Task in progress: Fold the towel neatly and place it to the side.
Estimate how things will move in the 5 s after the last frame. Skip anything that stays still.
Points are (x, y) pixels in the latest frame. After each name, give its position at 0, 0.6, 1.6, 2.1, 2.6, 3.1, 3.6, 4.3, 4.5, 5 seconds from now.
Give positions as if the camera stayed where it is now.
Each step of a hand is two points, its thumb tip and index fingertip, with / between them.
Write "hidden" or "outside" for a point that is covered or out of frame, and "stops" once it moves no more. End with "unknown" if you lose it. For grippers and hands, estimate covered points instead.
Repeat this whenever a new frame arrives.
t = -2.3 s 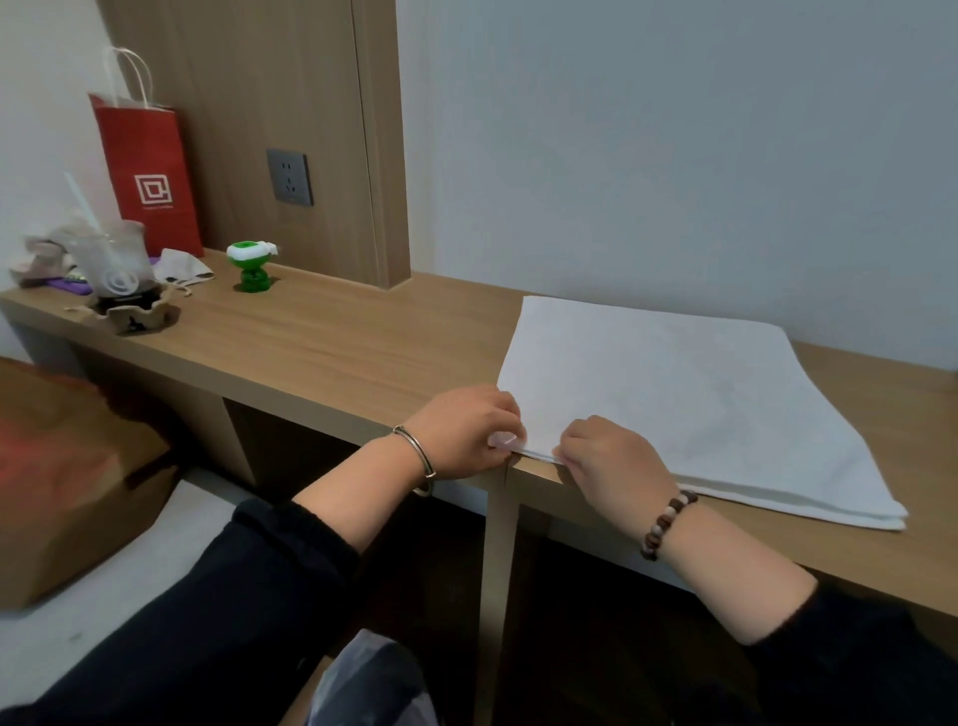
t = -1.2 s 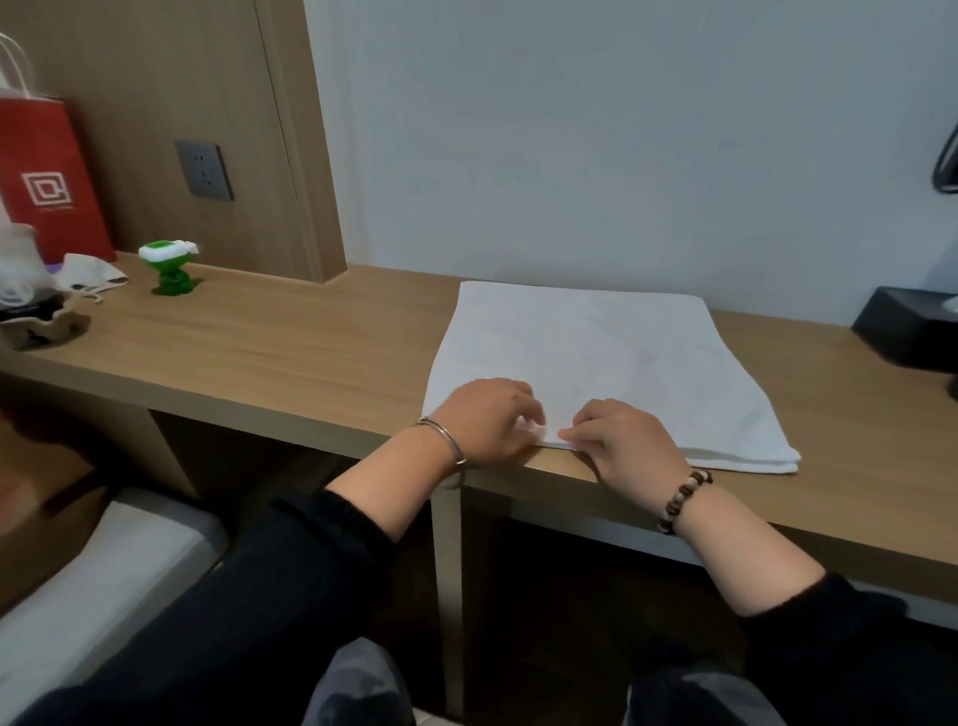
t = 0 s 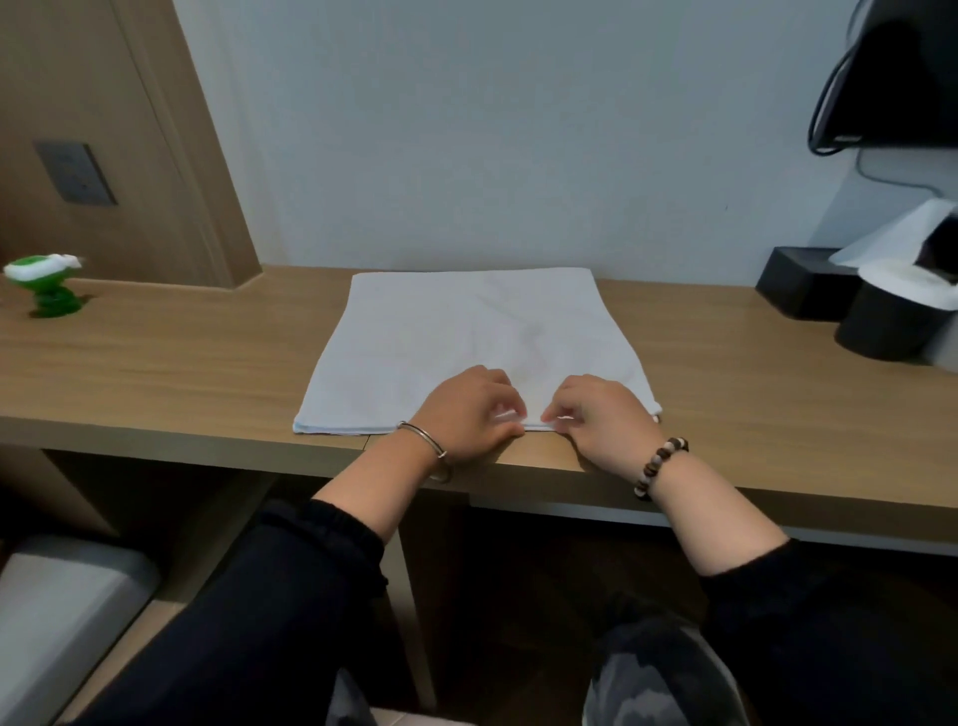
left hand: (527, 421)/(523, 412) (527, 421)/(522, 416) (497, 417)/(499, 418) (465, 418)/(481, 420) (480, 393)/(474, 424) (529, 369)/(526, 344) (392, 358)/(372, 338) (424, 404)/(421, 369) (428, 405)/(430, 373) (445, 428)/(441, 430)
right hand: (554, 417)/(542, 418) (643, 413)/(637, 398) (645, 413)/(636, 406) (650, 416)/(640, 423) (549, 374)/(559, 351) (545, 375)/(555, 347) (546, 374)/(554, 348) (569, 378)/(573, 353) (499, 396)/(491, 381) (480, 431)/(486, 428)

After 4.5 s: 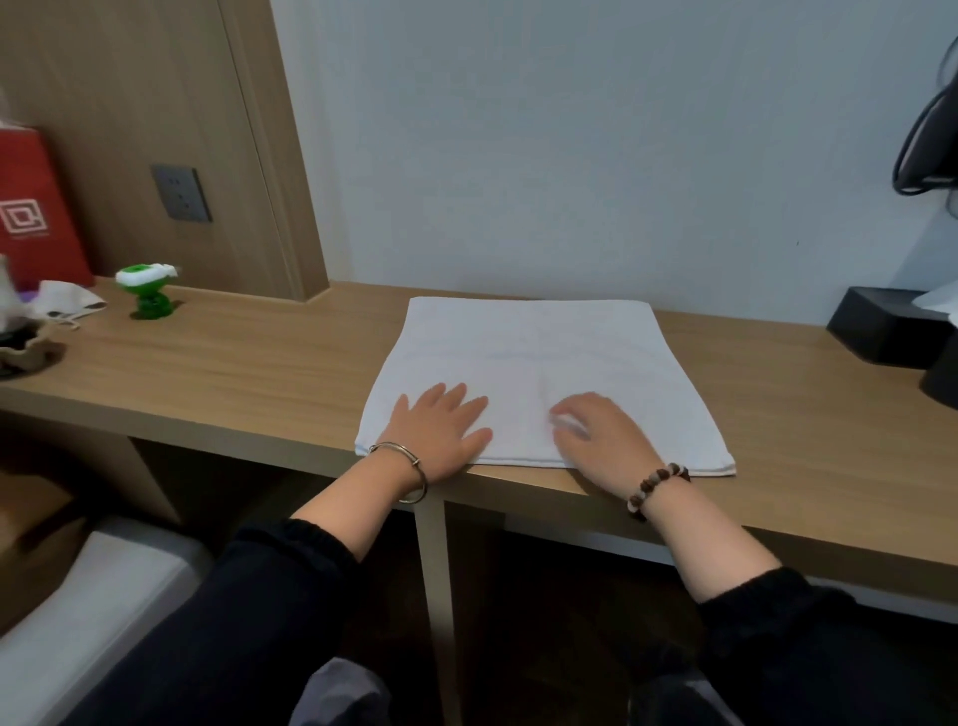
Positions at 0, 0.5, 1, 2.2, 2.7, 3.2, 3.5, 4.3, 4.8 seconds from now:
white towel: (536, 376) (540, 374) (543, 388) (541, 405) (547, 413) (543, 415) (542, 411) (543, 404) (536, 399)
left hand: (485, 426)/(487, 394) (504, 450)/(498, 451) (515, 478)/(504, 485) (472, 350)/(461, 330) (472, 353)/(464, 330) (479, 366)/(473, 336) (527, 330)/(530, 315) (494, 344)/(501, 321) (469, 350)/(459, 333)
right hand: (557, 422)/(549, 407) (537, 455)/(543, 453) (552, 421)/(570, 452) (512, 347)/(514, 323) (617, 329)/(634, 319) (546, 331)/(551, 317) (554, 331)/(553, 316) (542, 331)/(538, 316) (542, 347)/(544, 336)

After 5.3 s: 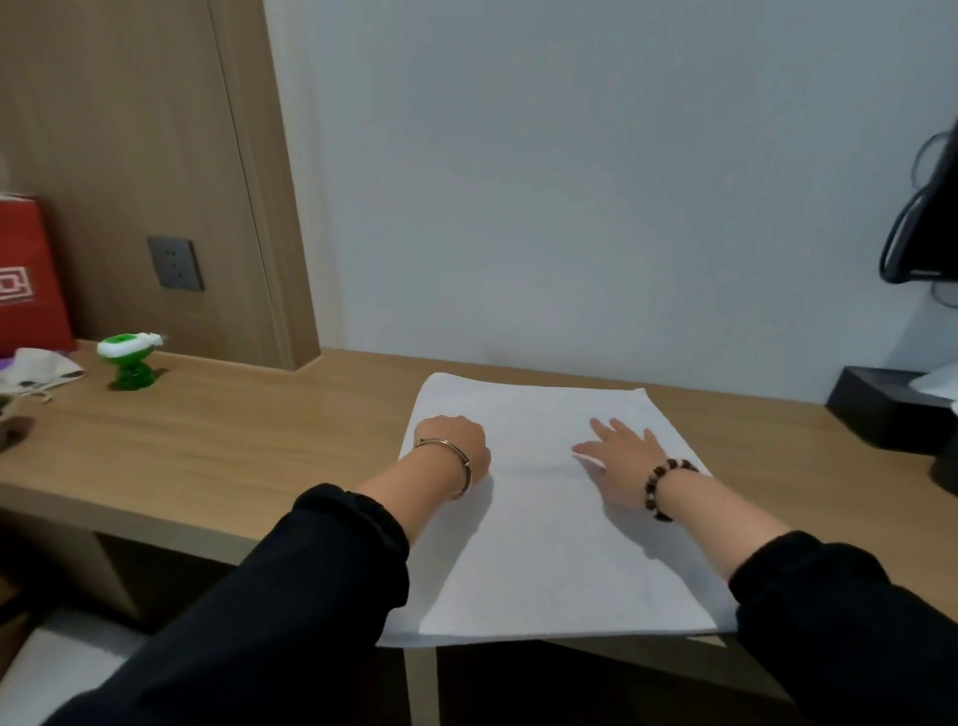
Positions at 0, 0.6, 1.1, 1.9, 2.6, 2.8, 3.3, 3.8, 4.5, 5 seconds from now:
white towel: (551, 494) (553, 493) (554, 501) (546, 496) (540, 495) (539, 491) (539, 488) (531, 473) (565, 492) (563, 475)
left hand: (473, 436)/(465, 441) (514, 466)/(496, 432) (492, 451)/(471, 425) (476, 398)/(454, 380) (444, 399)/(438, 392) (447, 383)/(440, 380) (449, 396)/(426, 379) (423, 340)/(426, 339) (418, 473)/(418, 458) (485, 467)/(485, 456)
right hand: (588, 456)/(571, 439) (607, 438)/(617, 418) (622, 441)/(631, 430) (599, 401)/(610, 385) (609, 396)/(605, 387) (603, 388)/(596, 381) (597, 395)/(603, 385) (623, 344)/(615, 343) (673, 470)/(658, 457) (634, 470)/(604, 451)

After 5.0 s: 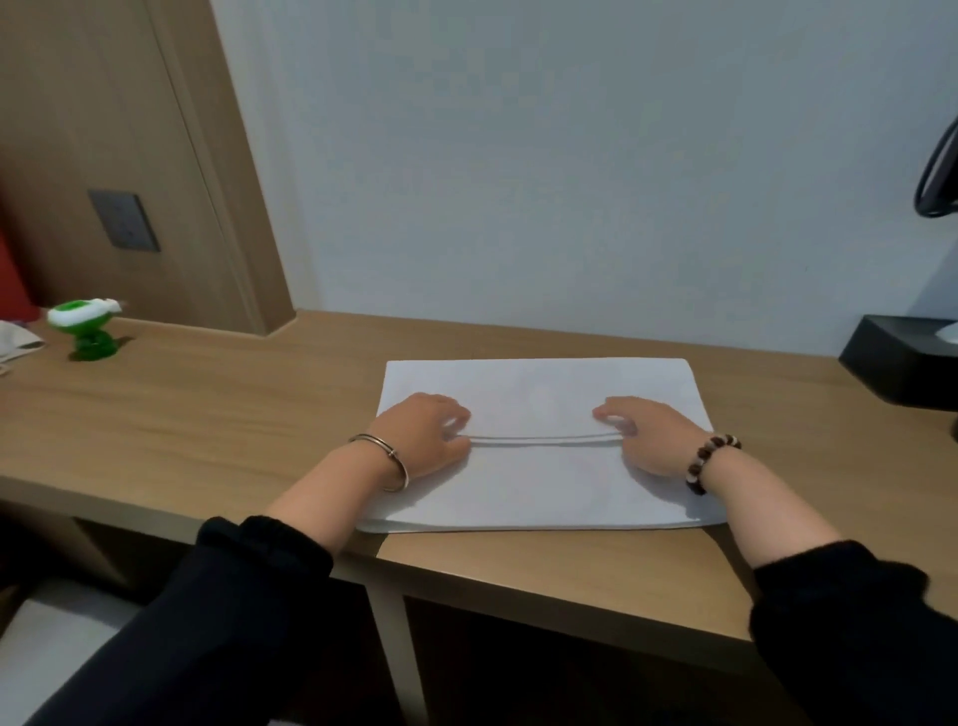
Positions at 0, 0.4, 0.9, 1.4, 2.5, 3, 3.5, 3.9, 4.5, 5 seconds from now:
white towel: (546, 442) (543, 441) (546, 443) (546, 444) (528, 422) (534, 445) (523, 431) (528, 434) stops
left hand: (461, 435)/(463, 423) (466, 428)/(473, 432) (466, 431)/(456, 442) (448, 435)/(437, 444) (417, 351)/(425, 359) (412, 471)/(404, 474) (423, 462)/(432, 448) (403, 461)/(411, 463) (407, 487)/(411, 492) (392, 494)/(392, 506)
right hand: (624, 435)/(592, 414) (579, 437)/(579, 437) (591, 440)/(588, 448) (696, 439)/(673, 449) (660, 370)/(646, 373) (675, 467)/(652, 469) (667, 435)/(632, 405) (669, 465)/(628, 430) (556, 473)/(524, 451) (536, 475)/(525, 481)

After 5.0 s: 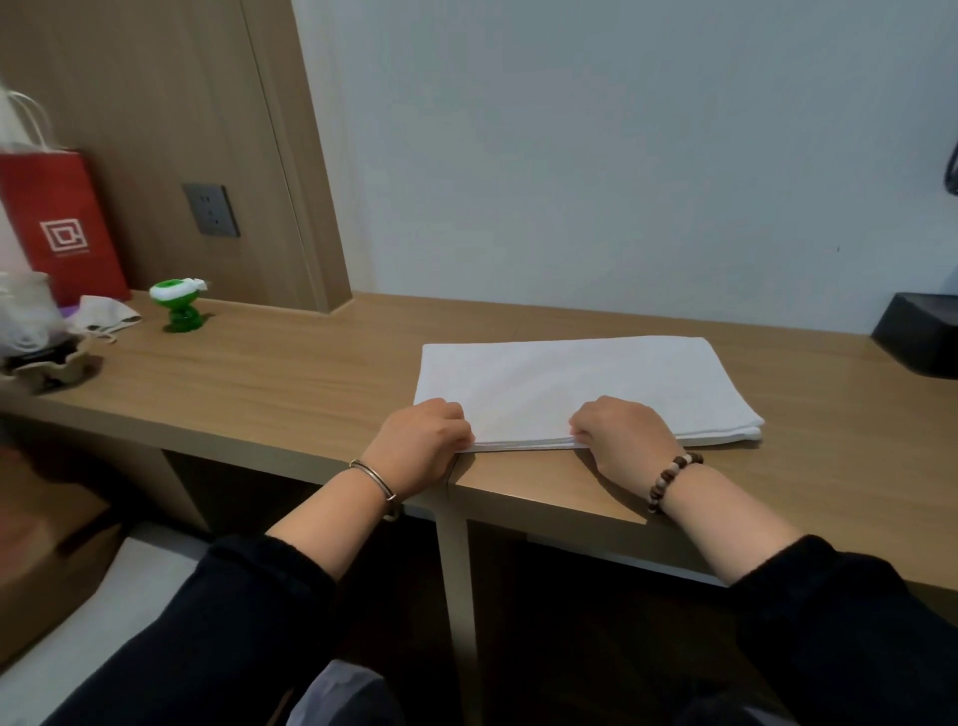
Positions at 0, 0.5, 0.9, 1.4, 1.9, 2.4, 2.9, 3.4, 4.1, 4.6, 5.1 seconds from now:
left hand: (457, 436)/(456, 447) (514, 425)/(499, 423) (583, 441)/(578, 433) (582, 439)/(568, 437) (583, 440)/(567, 438) (582, 440)/(568, 437) (566, 434)/(559, 443) (621, 423)/(612, 395) (479, 386)/(463, 360) (475, 383)/(461, 365) (490, 368)/(475, 346)
right hand: (582, 424)/(571, 431) (617, 431)/(609, 440) (747, 397)/(747, 428) (736, 418)/(748, 441) (741, 408)/(741, 458) (731, 413)/(734, 424) (734, 412)/(726, 414) (744, 417)/(735, 400) (589, 365)/(593, 342) (618, 357)/(631, 334) (578, 370)/(580, 349)

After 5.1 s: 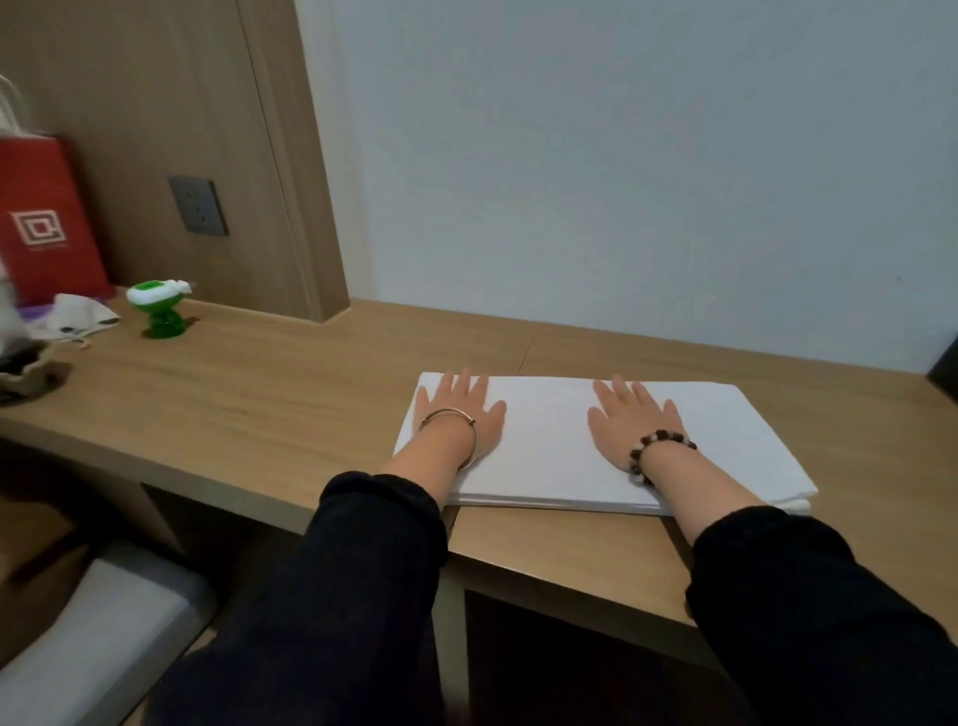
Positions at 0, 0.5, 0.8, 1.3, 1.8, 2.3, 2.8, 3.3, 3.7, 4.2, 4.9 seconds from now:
white towel: (591, 439) (595, 437) (591, 439) (602, 446) (601, 447) (600, 443) (605, 447) (596, 445) (595, 444) (589, 449) outside
left hand: (497, 399)/(481, 371) (534, 445)/(527, 408) (457, 453)/(453, 419) (399, 466)/(405, 457) (414, 480)/(408, 450) (431, 461)/(438, 460) (522, 422)/(516, 389) (484, 427)/(471, 392) (483, 387)/(485, 364) (475, 400)/(477, 401) outside
right hand: (596, 406)/(598, 379) (564, 446)/(563, 411) (670, 450)/(672, 418) (533, 467)/(530, 431) (487, 460)/(486, 438) (549, 460)/(548, 475) (567, 421)/(575, 390) (705, 439)/(709, 410) (624, 391)/(610, 370) (602, 398)/(601, 402) (141, 403)/(146, 404)

